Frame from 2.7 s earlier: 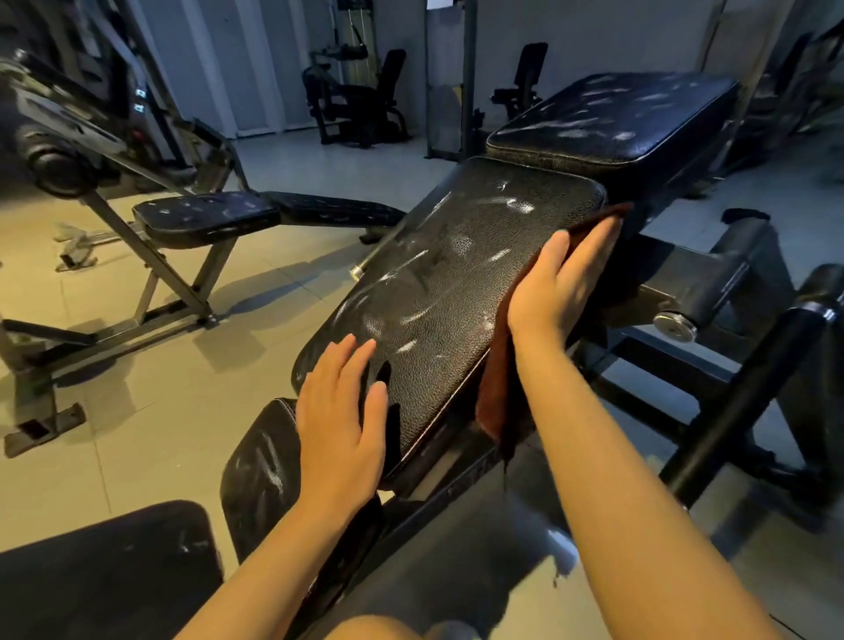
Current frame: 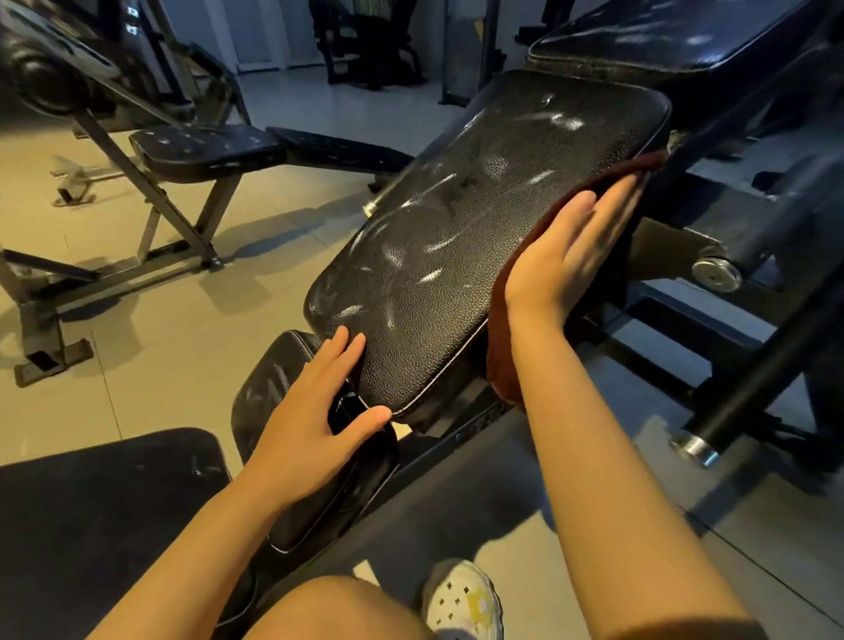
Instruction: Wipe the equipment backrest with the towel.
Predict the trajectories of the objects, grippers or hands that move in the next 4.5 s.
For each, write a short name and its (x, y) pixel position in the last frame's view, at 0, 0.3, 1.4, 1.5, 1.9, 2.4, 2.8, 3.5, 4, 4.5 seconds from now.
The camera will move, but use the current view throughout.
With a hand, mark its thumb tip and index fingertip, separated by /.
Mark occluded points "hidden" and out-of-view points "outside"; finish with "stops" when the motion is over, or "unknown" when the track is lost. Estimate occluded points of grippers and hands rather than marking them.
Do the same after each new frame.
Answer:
reddish-brown towel: hidden (409, 404) (447, 438) (458, 413) (321, 531) (304, 549) (341, 498) (347, 526) (363, 530) (355, 541)
left hand: (390, 413)/(370, 331) (391, 413)/(370, 330) (367, 413)/(347, 347) (384, 446)/(372, 379) (360, 568)/(336, 542) (297, 556)/(278, 525) (245, 501)/(261, 453) (274, 499)/(321, 448) (267, 501)/(323, 447) (274, 510)/(329, 442)

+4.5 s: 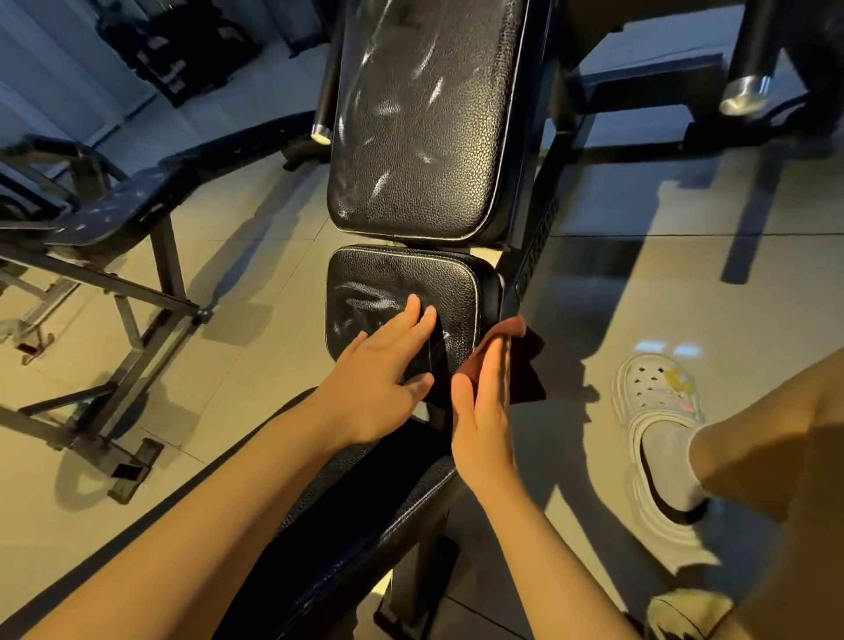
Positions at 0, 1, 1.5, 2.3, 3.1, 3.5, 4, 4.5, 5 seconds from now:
reddish-brown towel: (508, 359) (484, 395) (490, 366) (424, 364) (440, 357) (452, 342) (442, 333) (443, 423) (417, 304)
left hand: (430, 373)/(436, 299) (415, 370)/(438, 303) (356, 390)/(365, 325) (370, 500)/(388, 440) (381, 496)/(389, 436) (366, 494)/(383, 430) (369, 485)/(389, 432) (386, 423)/(384, 332) (404, 314)/(387, 307)
right hand: (455, 371)/(497, 334) (454, 409)/(486, 367) (492, 381)/(502, 352) (421, 346)/(435, 286) (430, 313)/(431, 257) (468, 407)/(425, 361) (441, 401)/(412, 355) (438, 325)/(398, 329) (440, 138)/(386, 132)

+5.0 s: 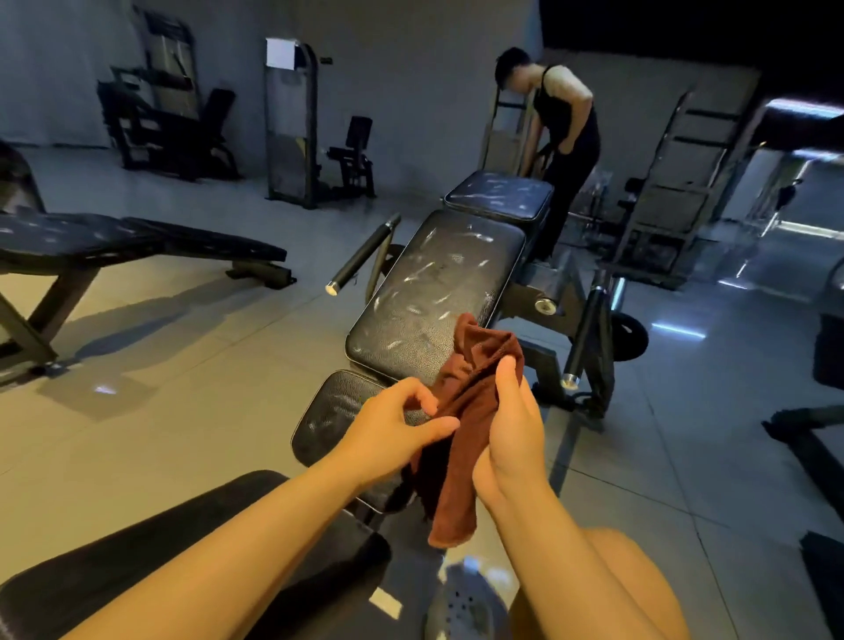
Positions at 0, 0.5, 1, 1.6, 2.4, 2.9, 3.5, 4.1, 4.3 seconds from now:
reddish-brown towel: (464, 416) (474, 354) (451, 347) (448, 356) (448, 356) (474, 296) (459, 338) (445, 353) (431, 379)
left hand: (463, 417)/(437, 414) (434, 349)/(427, 359) (418, 362)/(422, 343) (409, 353)/(408, 341) (413, 368)/(421, 366) (416, 368)/(417, 368) (419, 365)/(416, 364) (396, 345)/(408, 336) (396, 346)/(399, 336)
right hand: (500, 361)/(478, 349) (451, 317)/(468, 294) (456, 301)/(479, 275) (446, 330)/(460, 305) (445, 327)/(456, 305) (470, 252)/(488, 230) (461, 285)/(485, 260) (435, 309)/(459, 278) (413, 352)/(434, 322)

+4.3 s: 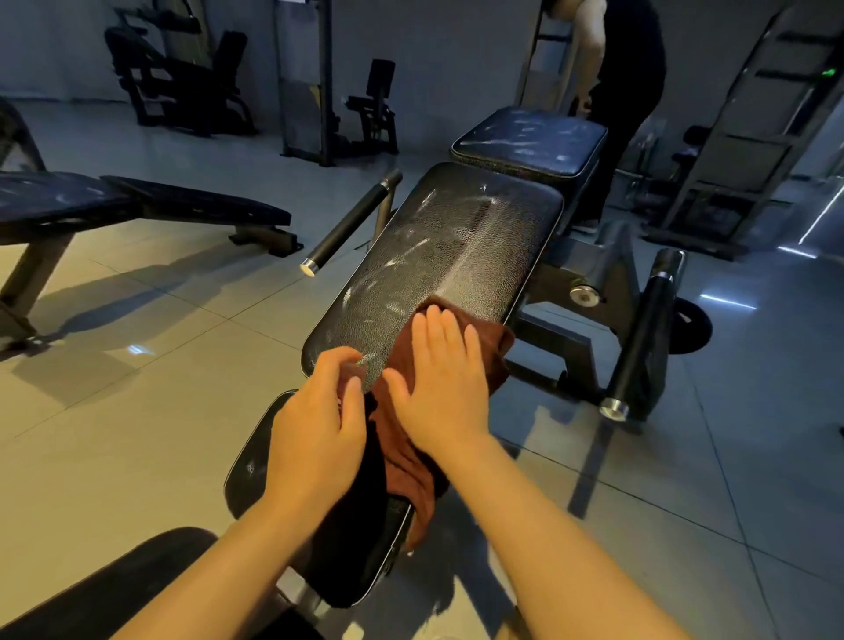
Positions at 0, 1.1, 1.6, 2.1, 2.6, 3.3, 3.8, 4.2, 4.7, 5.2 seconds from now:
reddish-brown towel: (415, 409) (422, 416) (461, 341) (483, 332) (605, 237) (557, 203) (563, 227) (560, 186) (560, 226) (558, 197)
left hand: (352, 375)/(360, 357) (375, 415)/(378, 388) (410, 387)/(416, 364) (449, 343)/(436, 319) (584, 217)/(589, 214) (574, 174)/(552, 147) (563, 162)/(543, 170) (567, 165)/(546, 172) (571, 172)/(545, 159) (565, 181)/(536, 172)
right hand: (389, 371)/(424, 324) (395, 356)/(445, 302) (466, 273)/(498, 228) (471, 285)/(458, 260) (670, 149)/(634, 151) (571, 130)/(567, 124) (549, 165)/(535, 141) (566, 123)/(565, 129) (552, 165)/(536, 144) (555, 128)/(560, 125)

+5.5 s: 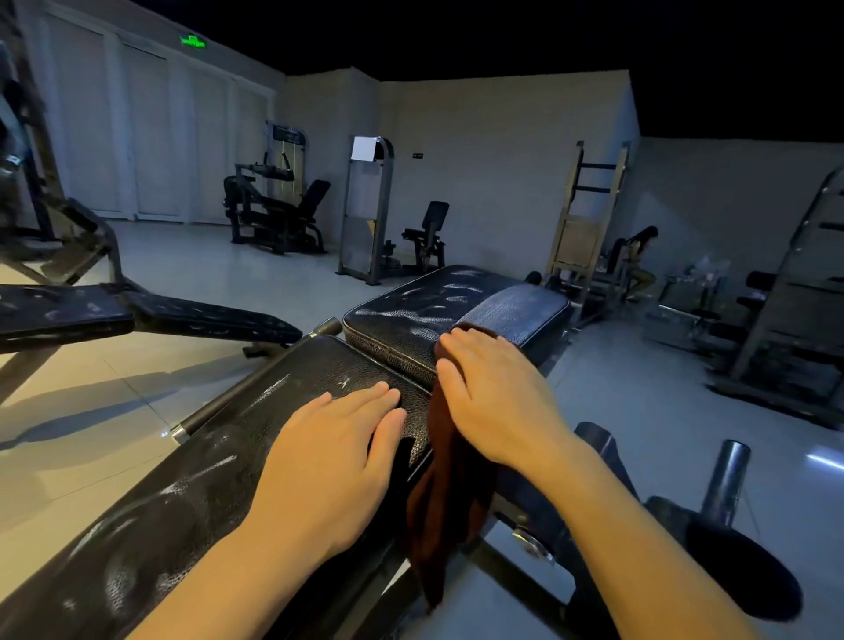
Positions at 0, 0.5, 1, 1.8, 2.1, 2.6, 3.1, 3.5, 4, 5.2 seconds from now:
reddish-brown towel: (452, 462) (528, 368) (461, 437) (516, 419) (443, 401) (542, 338) (483, 405) (546, 344) (482, 399) (484, 404)
left hand: (398, 414)/(411, 373) (399, 412)/(414, 381) (470, 441)/(422, 382) (467, 303)/(464, 300) (385, 300)/(390, 298) (409, 378)/(416, 368) (428, 381)/(439, 375) (434, 417)/(414, 392) (426, 407)/(419, 389) (398, 405)/(427, 373)
right hand: (439, 355)/(433, 346) (505, 291)/(513, 294) (439, 340)/(425, 364) (583, 333)/(604, 321) (436, 348)/(424, 319) (497, 287)/(511, 275) (447, 378)/(438, 331) (505, 286)/(518, 279) (465, 354)/(455, 317) (465, 332)/(471, 312)

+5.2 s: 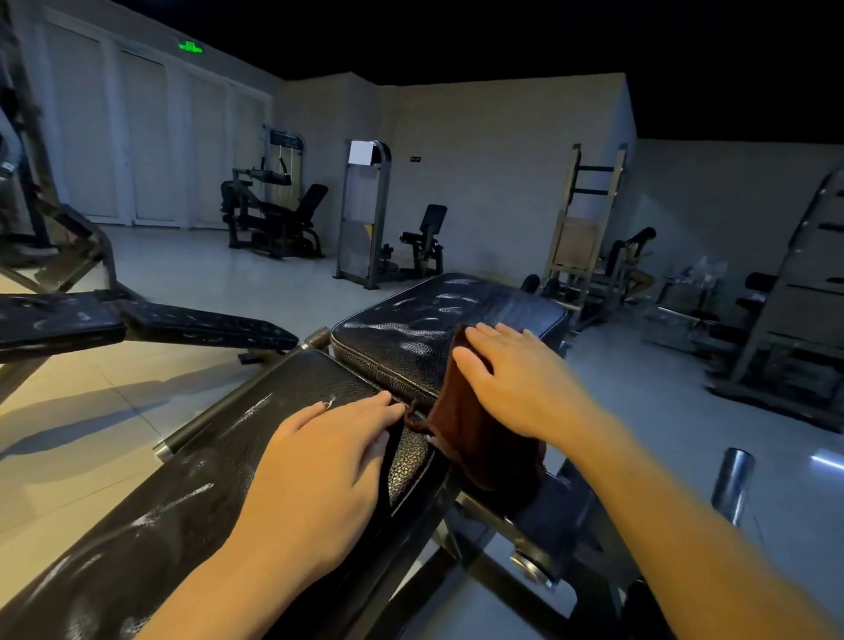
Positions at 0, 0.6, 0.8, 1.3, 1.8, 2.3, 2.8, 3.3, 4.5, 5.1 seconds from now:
reddish-brown towel: (477, 422) (504, 390) (468, 426) (534, 360) (474, 410) (353, 568) outside (245, 636) outside outside
left hand: (382, 433)/(415, 393) (384, 438)/(411, 385) (384, 438)/(411, 383) (391, 439)/(410, 394) (323, 442)/(352, 414) (138, 616)/(187, 567) outside outside outside unknown
right hand: (457, 347)/(464, 325) (486, 322)/(513, 306) (448, 356)/(471, 319) (519, 282)/(542, 283) (463, 335)/(467, 315) (355, 476)/(364, 422) (250, 606)/(299, 502) (195, 633)/(287, 505) outside outside

